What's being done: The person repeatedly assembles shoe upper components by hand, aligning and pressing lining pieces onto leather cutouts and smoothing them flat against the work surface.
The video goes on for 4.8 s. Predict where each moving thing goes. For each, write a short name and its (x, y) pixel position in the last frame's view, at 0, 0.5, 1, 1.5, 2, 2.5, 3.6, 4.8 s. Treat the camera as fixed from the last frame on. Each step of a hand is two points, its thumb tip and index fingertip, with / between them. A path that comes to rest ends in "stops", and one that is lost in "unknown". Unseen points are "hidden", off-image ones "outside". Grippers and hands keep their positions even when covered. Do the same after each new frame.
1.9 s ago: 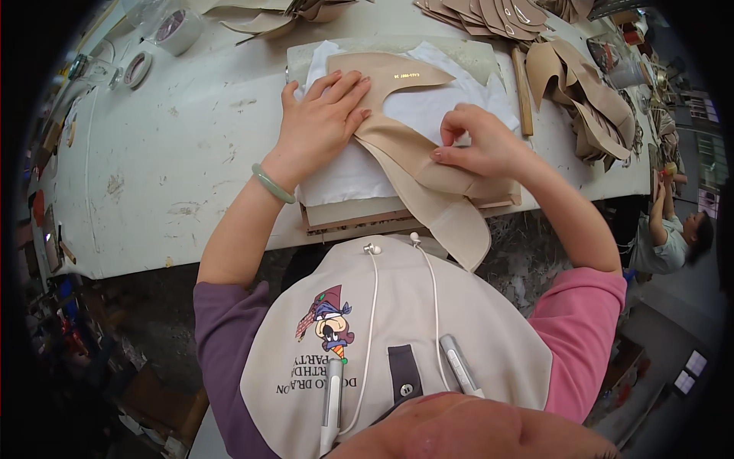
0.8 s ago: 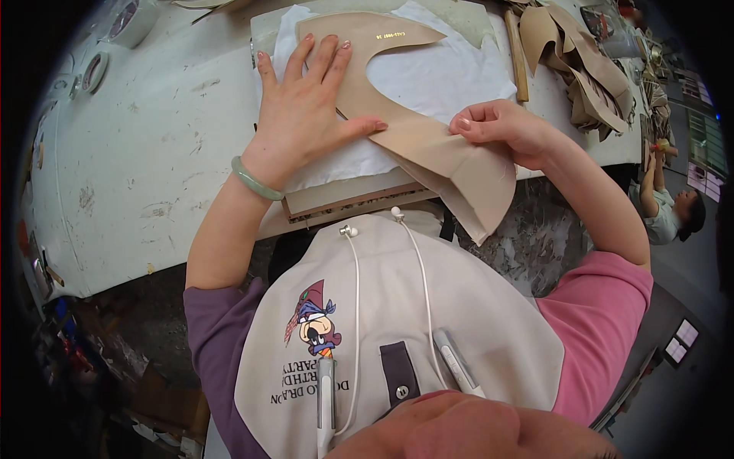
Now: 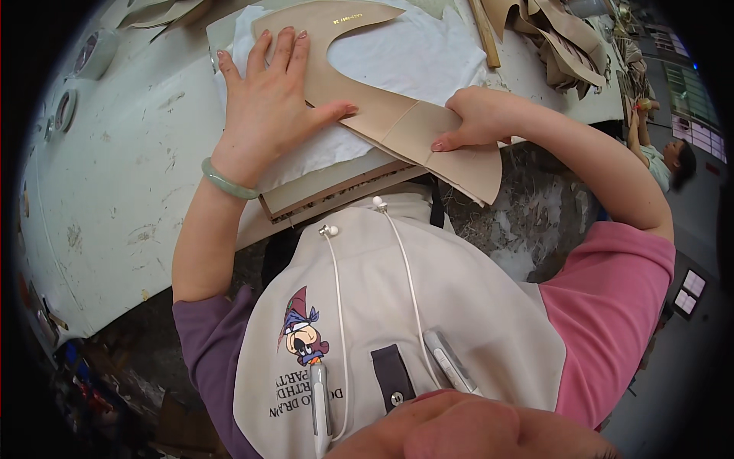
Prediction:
beige shoe lining with gold stamp: (367, 106) (351, 90) hidden hidden hidden hidden hidden hidden
glossy nude leather shoe upper: (396, 153) (370, 111) outside outside hidden hidden outside outside
glossy nude leather shoe upper: hidden hidden hidden hidden hidden hidden (178, 0) outside
left hand: (342, 105)/(302, 32) (387, 150)/(414, 130) outside unknown
right hand: (443, 150)/(468, 131) (446, 110)/(464, 114) (525, 47)/outside unknown

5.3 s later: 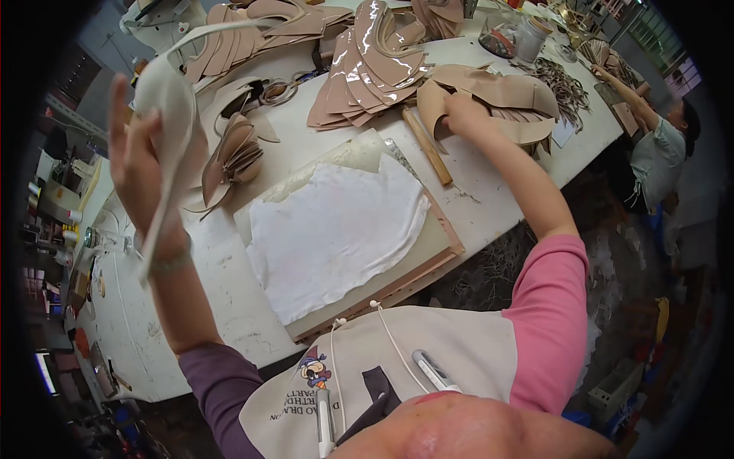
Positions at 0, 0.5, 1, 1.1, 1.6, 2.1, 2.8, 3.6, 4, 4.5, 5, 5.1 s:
glossy nude leather shoe upper: (170, 120) (306, 284) (341, 325) (341, 325) (341, 325) (341, 325) (341, 325) (343, 322) (342, 324) (354, 319) (322, 311) (279, 267)
beige shoe lining with gold stamp: (442, 103) (470, 85) (421, 197) (399, 206) (318, 273) (316, 272) (318, 276) (328, 279) (332, 277) (335, 276) (311, 284) (271, 207)
left hand: (156, 121)/(148, 97) (313, 313)/(304, 289) (400, 276)/(402, 240) (376, 285)/(382, 258) (284, 258)/(267, 242) (284, 261)/(274, 245) (291, 261)/(289, 250) (308, 272)/(288, 239) (311, 273)/(287, 237) (309, 275)/(286, 241) (334, 319)/(339, 308) (310, 312)/(306, 300)
right hand: (444, 112)/(446, 100) (465, 71)/(459, 62) (483, 171)/(467, 127) (478, 144)/(455, 106) (320, 210)/(326, 206) (318, 209)/(330, 206) (337, 209)/(346, 187) (365, 304)/(384, 302) (380, 300)/(402, 301) (394, 314)/(421, 293) (379, 265)/(384, 311) (367, 233)/(355, 267)

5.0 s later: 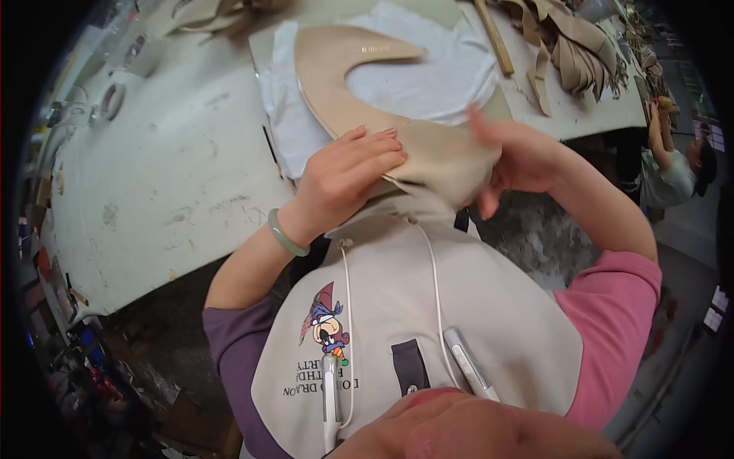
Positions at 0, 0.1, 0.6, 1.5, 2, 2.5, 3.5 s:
glossy nude leather shoe upper: (367, 155) (358, 55) outside hidden hidden hidden outside
beige shoe lining with gold stamp: (361, 115) outside outside hidden hidden hidden hidden
left hand: (380, 170)/(399, 151) (367, 141)/(376, 117) (266, 80)/(295, 31) unknown
right hand: (478, 104)/(454, 169) (494, 57)/(444, 99) (374, 95)/(346, 49) outside unknown

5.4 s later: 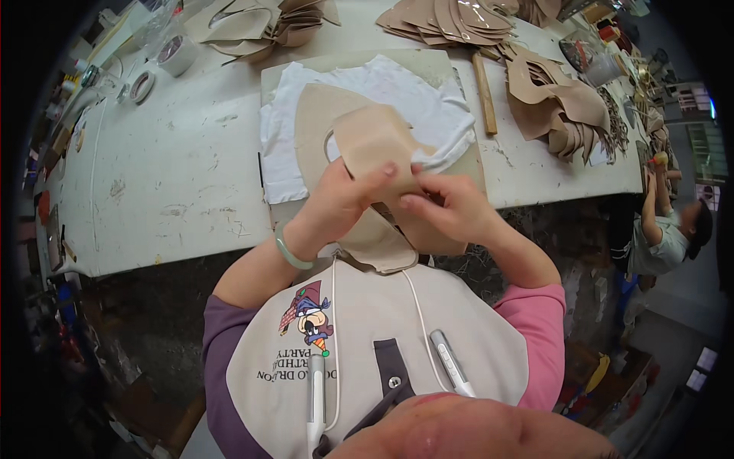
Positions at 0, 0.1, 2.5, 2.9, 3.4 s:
glossy nude leather shoe upper: (315, 155) (315, 155) (315, 155) (308, 213) (338, 222)
beige shoe lining with gold stamp: (384, 161) (379, 171) (337, 156) (341, 180) (358, 182)
left hand: (352, 133)/(403, 141) (384, 174)/(399, 165) (314, 134)/(329, 112) (327, 148)/(330, 107) (342, 208)/(351, 160)
right hand: (410, 203)/(413, 196) (423, 163)/(429, 153) (369, 187)/(382, 181) (361, 199)/(382, 215) (369, 186)/(400, 191)

